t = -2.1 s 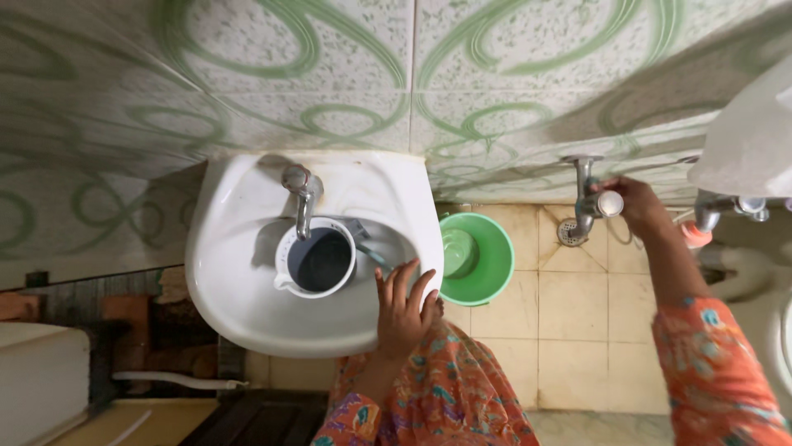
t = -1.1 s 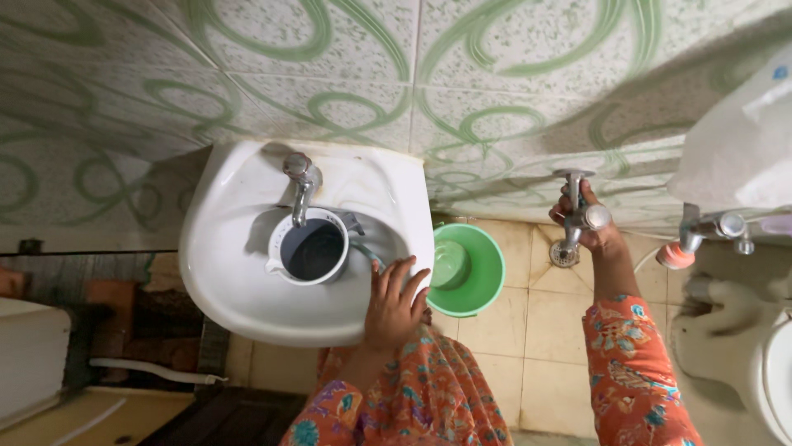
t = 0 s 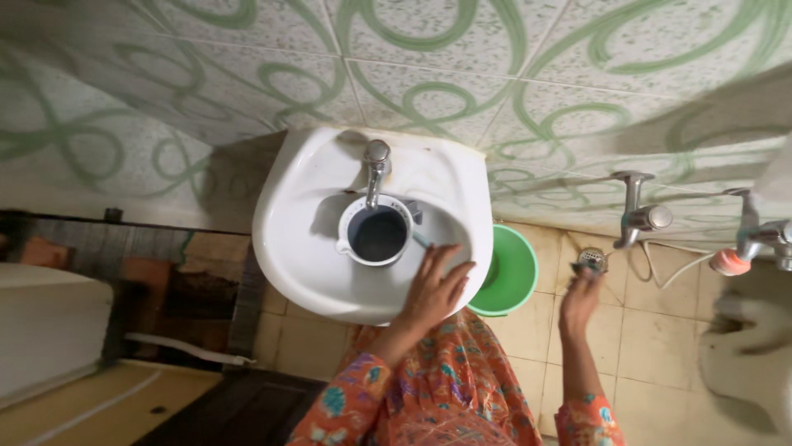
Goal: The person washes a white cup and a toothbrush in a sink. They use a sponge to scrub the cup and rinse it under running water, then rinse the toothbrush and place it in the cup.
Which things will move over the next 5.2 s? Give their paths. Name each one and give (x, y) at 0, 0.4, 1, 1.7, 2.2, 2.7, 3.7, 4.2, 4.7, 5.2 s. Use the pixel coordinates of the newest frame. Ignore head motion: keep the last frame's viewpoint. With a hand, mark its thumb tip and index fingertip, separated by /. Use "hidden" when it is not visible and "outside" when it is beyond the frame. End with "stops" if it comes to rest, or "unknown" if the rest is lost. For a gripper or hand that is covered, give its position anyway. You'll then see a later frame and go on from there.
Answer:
grey plastic mug with white rim: (376, 230) (376, 230) (376, 230) (376, 230) (366, 217) (276, 221) (284, 150) (356, 160) (276, 234) (259, 265)
teal and white toothbrush: (420, 239) (420, 239) (420, 239) (420, 239) (420, 239) (387, 234) (410, 264) (411, 269) (437, 237) (305, 235)
small dark scrub sponge: (583, 269) (405, 174) (401, 176) (447, 179) (464, 223) (426, 246) (428, 277) (430, 275) (479, 261) (425, 209)
left hand: (471, 279)/(473, 259) (385, 191)/(375, 163) (388, 183)/(378, 152) (388, 186)/(379, 154) (362, 222)/(345, 193) (276, 221)/(277, 190) (349, 190)/(352, 155) (395, 209)/(409, 196) (320, 245)/(301, 217) (263, 278)/(236, 254)
right hand: (587, 270)/(583, 267) (409, 185)/(411, 175) (408, 197)/(400, 178) (450, 198)/(443, 178) (469, 228)/(472, 220) (411, 250)/(420, 244) (415, 275)/(414, 276) (415, 277)/(422, 278) (461, 264)/(466, 249) (431, 226)/(417, 207)

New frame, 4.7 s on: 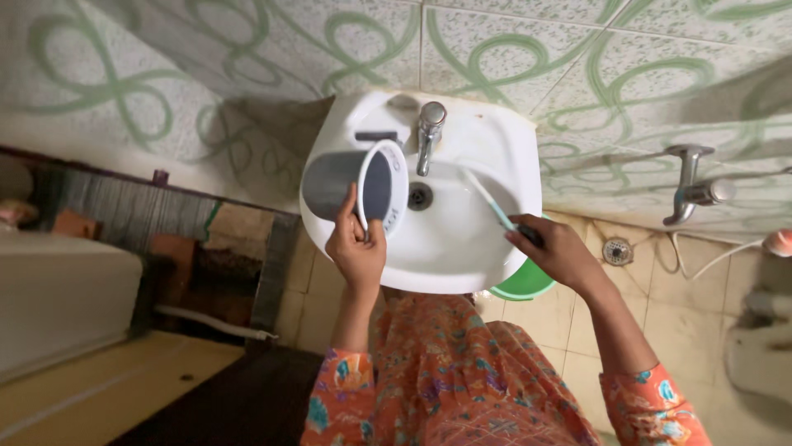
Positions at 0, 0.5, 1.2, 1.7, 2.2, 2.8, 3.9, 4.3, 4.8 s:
grey plastic mug with white rim: (356, 187) (332, 224) (287, 218) (292, 214) (292, 211) (292, 210) (299, 209) stops
teal and white toothbrush: (494, 206) (355, 208) (298, 220) (303, 216) (304, 214) (304, 213) (309, 214) stops
small dark scrub sponge: (530, 234) (470, 185) (419, 186) (392, 186) (408, 193) hidden (503, 247) (457, 277) (496, 253)
left hand: (371, 218)/(355, 188) (313, 252)/(287, 228) (258, 243)/(240, 215) (260, 235)/(246, 208) (262, 234)/(247, 207) (263, 232)/(248, 205) (269, 227)/(256, 196) stops
right hand: (512, 237)/(514, 223) (477, 202)/(462, 183) (362, 217)/(358, 211) (391, 186)/(389, 179) (409, 196)/(406, 189) (413, 214)/(409, 205) (507, 258)/(498, 251) (460, 284)/(452, 274) (498, 257)/(486, 252)

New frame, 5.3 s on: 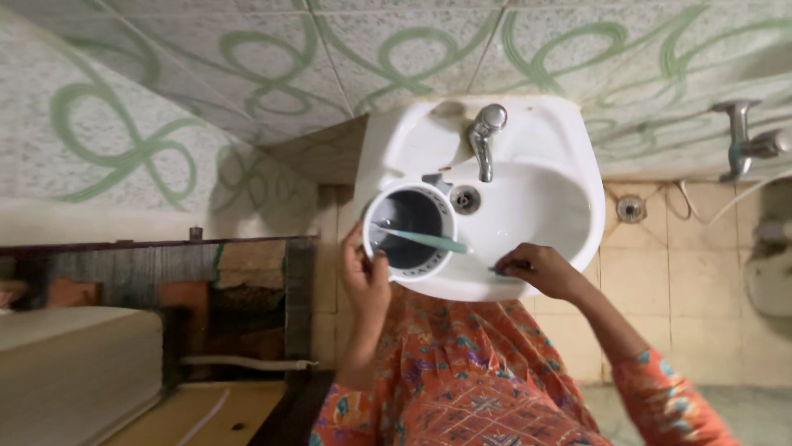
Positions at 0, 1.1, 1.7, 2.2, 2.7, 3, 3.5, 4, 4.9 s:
grey plastic mug with white rim: (410, 232) (397, 232) (373, 234) (378, 226) (471, 235) (603, 257) (649, 163) (620, 154) (669, 143)
teal and white toothbrush: (423, 239) (585, 170) (544, 154) (526, 149) (588, 192) (693, 262) (730, 176) (705, 179) (599, 187)
left hand: (377, 253)/(363, 227) (367, 253)/(348, 225) (345, 261)/(325, 236) (349, 252)/(330, 228) (429, 246)/(418, 220) (566, 255)/(562, 222) (602, 182)/(593, 152) (591, 171)/(586, 145) (469, 198)/(468, 179)
right hand: (513, 269)/(507, 263) (595, 201)/(589, 172) (546, 186)/(544, 162) (538, 178)/(535, 155) (592, 225)/(590, 216) (626, 273)/(638, 265) (681, 194)/(708, 190) (674, 200)/(695, 190) (631, 215)/(619, 188)

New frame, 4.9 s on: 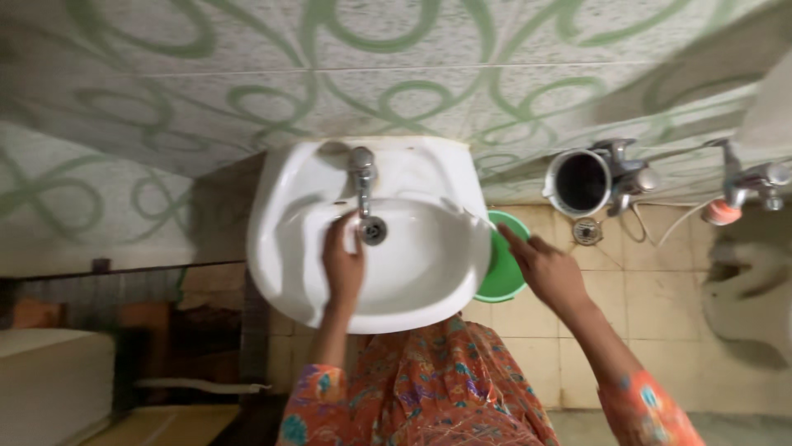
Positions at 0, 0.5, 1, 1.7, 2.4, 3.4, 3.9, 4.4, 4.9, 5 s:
teal and white toothbrush: (486, 222) (452, 169) (441, 151) (402, 145) (419, 160) (436, 163) (435, 153) (403, 181) (402, 185) (403, 187)
left hand: (362, 229)/(359, 211) (289, 224)/(264, 201) (273, 223)/(263, 205) (272, 224)/(267, 207) (277, 225)/(272, 210) (280, 227)/(275, 211) (274, 224)/(270, 209) stops
right hand: (514, 250)/(503, 223) (472, 192)/(455, 166) (475, 164)/(439, 148) (438, 175)/(412, 146) (433, 169)/(440, 174) (444, 172)/(451, 176) (440, 167)/(451, 170) (409, 194)/(425, 210) stops

